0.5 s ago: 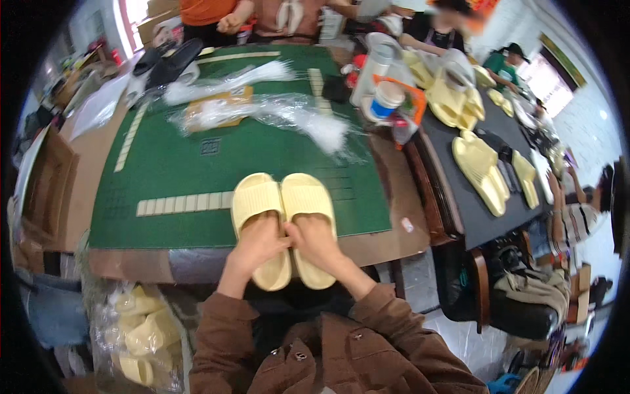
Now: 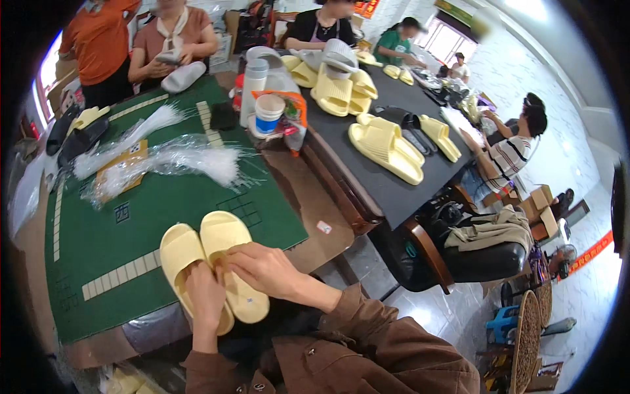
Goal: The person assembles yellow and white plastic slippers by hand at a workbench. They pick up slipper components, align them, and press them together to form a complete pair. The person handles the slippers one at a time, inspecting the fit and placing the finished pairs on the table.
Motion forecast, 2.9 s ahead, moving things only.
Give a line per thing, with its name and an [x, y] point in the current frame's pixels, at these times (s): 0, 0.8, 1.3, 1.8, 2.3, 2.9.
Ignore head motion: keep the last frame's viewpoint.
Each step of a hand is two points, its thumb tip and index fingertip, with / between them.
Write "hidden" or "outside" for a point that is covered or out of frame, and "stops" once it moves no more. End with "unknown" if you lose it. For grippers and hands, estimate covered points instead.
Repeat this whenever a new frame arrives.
yellow slipper: [194, 278] [188, 279] [168, 292] [170, 295] stops
yellow slipper: [234, 266] [227, 267] [208, 297] [212, 296] [212, 290] [209, 288]
yellow slipper: [384, 154] [362, 168] [239, 259] [221, 271] [258, 250] [258, 250]
yellow slipper: [394, 136] [376, 146] [282, 228] [252, 245] [296, 236] [296, 236]
left hand: [217, 267]/[207, 270] [208, 266]/[199, 272] [189, 288]/[179, 286] [192, 295]/[183, 290] [185, 306]/[180, 300] [226, 313]/[207, 288]
right hand: [238, 266]/[235, 258] [373, 153]/[378, 149] [251, 245]/[261, 231] [200, 263]/[196, 243] [221, 246]/[210, 239] [342, 199]/[327, 192]

